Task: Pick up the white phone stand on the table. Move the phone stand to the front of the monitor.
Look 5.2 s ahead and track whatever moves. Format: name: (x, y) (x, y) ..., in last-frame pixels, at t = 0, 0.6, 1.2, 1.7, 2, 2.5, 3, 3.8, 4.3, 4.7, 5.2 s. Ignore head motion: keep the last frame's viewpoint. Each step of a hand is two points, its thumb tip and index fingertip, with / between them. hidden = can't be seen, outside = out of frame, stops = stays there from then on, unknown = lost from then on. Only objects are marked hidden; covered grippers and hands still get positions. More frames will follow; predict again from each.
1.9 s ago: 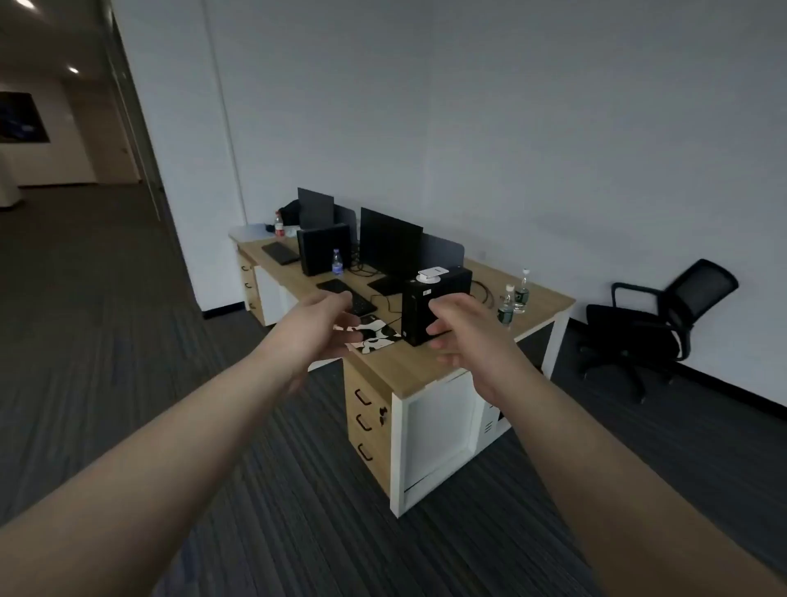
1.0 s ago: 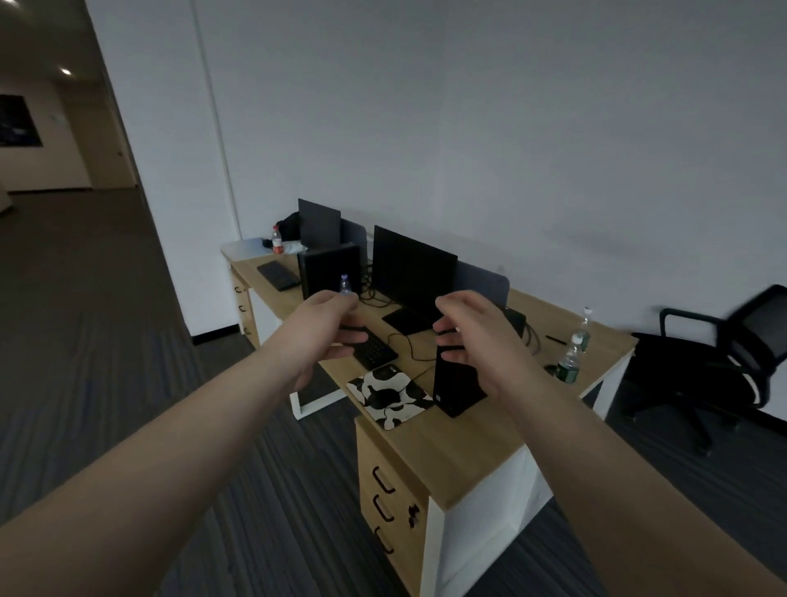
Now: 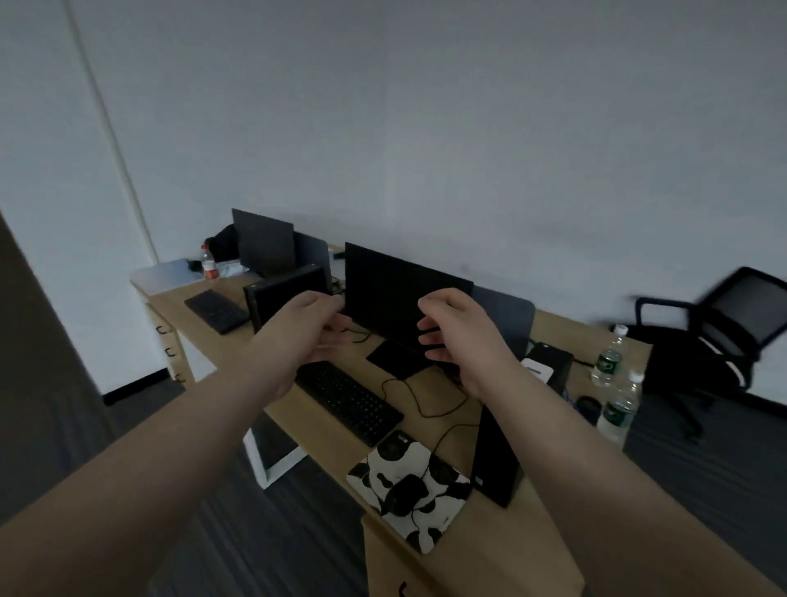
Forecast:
white folding phone stand: (537, 370) (537, 370) (537, 370) (537, 370) (537, 370) (526, 379) (528, 383) (476, 311) (410, 296) (397, 294) (414, 302)
left hand: (340, 298)/(346, 305) (482, 288)/(487, 298) (525, 257)/(527, 263) (509, 271)/(514, 279) (504, 305)/(507, 310) (518, 355)/(517, 356) (521, 373)/(519, 361) (467, 307)/(468, 294) (401, 292)/(405, 281) (389, 290)/(398, 279) (407, 297)/(414, 286)
right hand: (422, 299)/(416, 300) (553, 309)/(550, 313) (572, 276)/(570, 281) (541, 282)/(544, 284) (534, 313)/(538, 315) (539, 365)/(549, 365) (534, 379)/(547, 374) (483, 306)/(492, 300) (416, 293)/(428, 287) (400, 293)/(415, 287) (420, 303)/(432, 295)

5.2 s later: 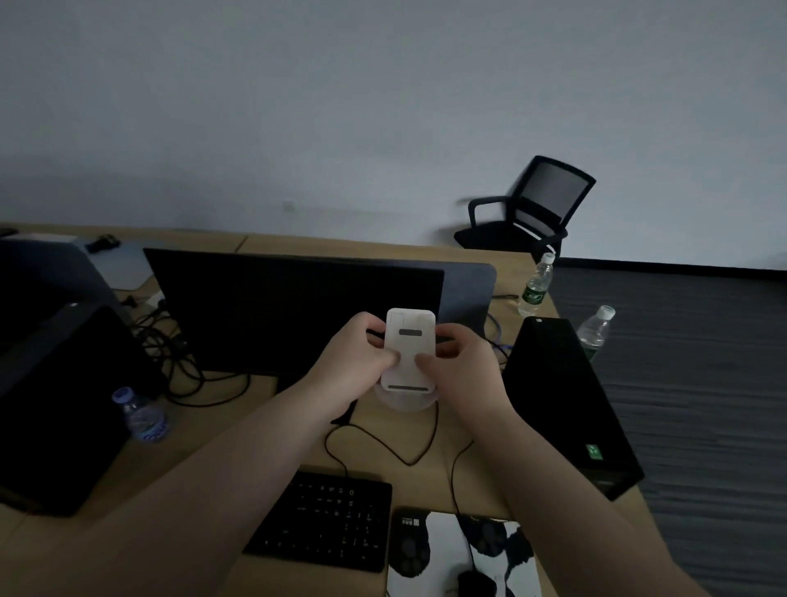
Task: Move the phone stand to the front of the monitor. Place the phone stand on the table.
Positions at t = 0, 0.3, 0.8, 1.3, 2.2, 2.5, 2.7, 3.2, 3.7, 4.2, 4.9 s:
white folding phone stand: (408, 354) (406, 372) (403, 406) (394, 433) (396, 422) (395, 432) (395, 432) (394, 431) (400, 432) (404, 430) (390, 423)
left hand: (399, 354)/(392, 324) (395, 374)/(389, 347) (393, 412)/(389, 384) (384, 439)/(381, 414) (389, 425)/(386, 404) (387, 435)/(384, 414) (386, 435)/(383, 413) (359, 412)/(356, 404) (407, 428)/(391, 406) (414, 438)/(392, 407) (391, 423)/(390, 411)
right hand: (421, 354)/(428, 328) (416, 372)/(422, 346) (418, 412)/(418, 387) (407, 436)/(409, 415) (407, 425)/(408, 407) (407, 437)/(407, 419) (406, 436)/(407, 418) (415, 425)/(423, 414) (431, 440)/(425, 429) (424, 448)/(418, 432) (383, 443)/(392, 407)

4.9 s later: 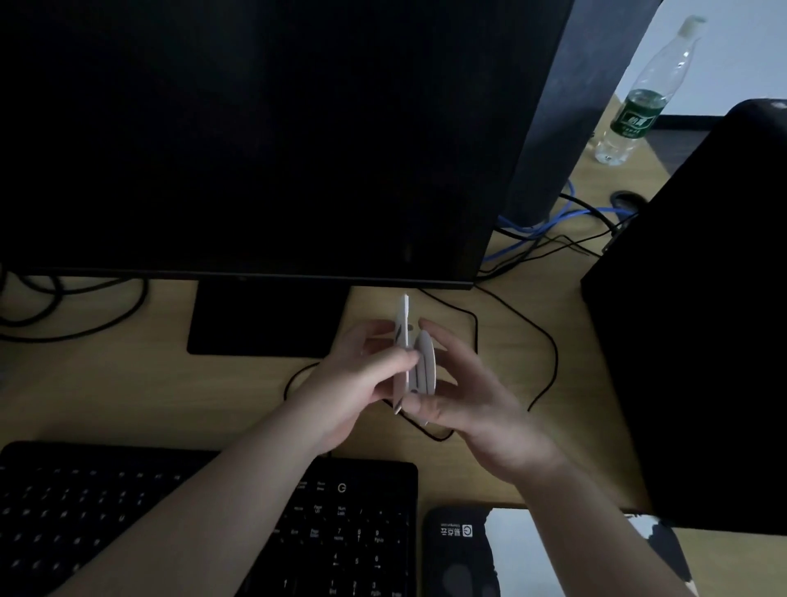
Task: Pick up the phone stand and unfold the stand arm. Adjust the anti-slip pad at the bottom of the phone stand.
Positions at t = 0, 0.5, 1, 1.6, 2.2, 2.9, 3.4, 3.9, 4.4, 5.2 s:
white folding phone stand: (412, 358) (407, 370) (403, 363) (397, 364) (397, 369) (405, 380) (388, 315) (407, 315) (416, 325) (423, 322)
left hand: (414, 359)/(407, 332) (409, 367)/(407, 335) (379, 366)/(380, 331) (372, 362)/(373, 340) (359, 374)/(371, 363) (378, 349)/(399, 305) (362, 327)/(361, 347) (385, 360)/(391, 326) (391, 362)/(397, 329) (406, 365)/(401, 315)
right hand: (401, 404)/(413, 326) (395, 433)/(409, 339) (421, 415)/(447, 331) (421, 398)/(444, 328) (430, 401)/(443, 321) (449, 328)/(403, 361) (439, 357)/(421, 362) (434, 358)/(428, 364) (446, 359)/(462, 381) (433, 366)/(436, 347)

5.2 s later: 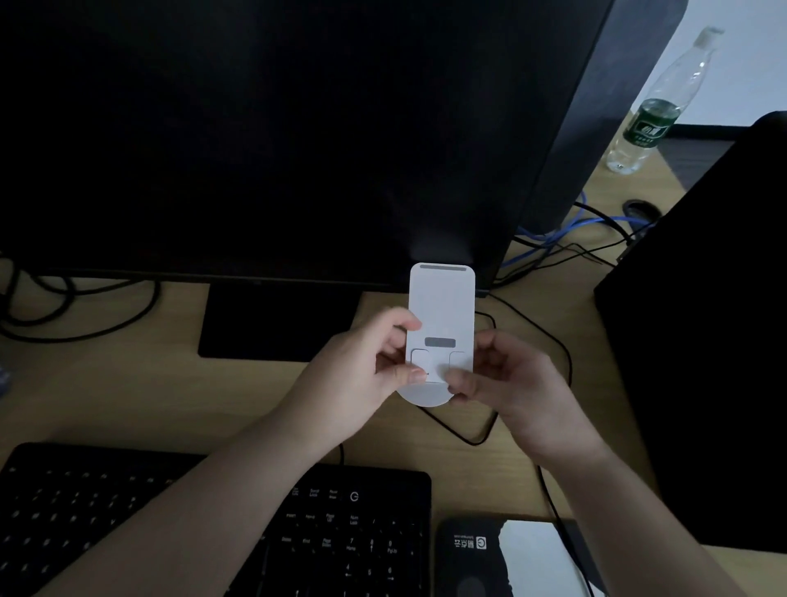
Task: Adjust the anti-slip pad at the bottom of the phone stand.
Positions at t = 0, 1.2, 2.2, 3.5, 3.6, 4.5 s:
left hand: (421, 373)/(417, 322) (431, 374)/(431, 356) (429, 363)/(429, 354) (413, 356)/(414, 351) (414, 359)/(416, 356) (417, 353)/(422, 349)
right hand: (450, 374)/(452, 355) (456, 353)/(433, 360) (465, 335)/(461, 343) (452, 351)/(446, 357) (452, 354)/(448, 357) (455, 344)/(449, 353)

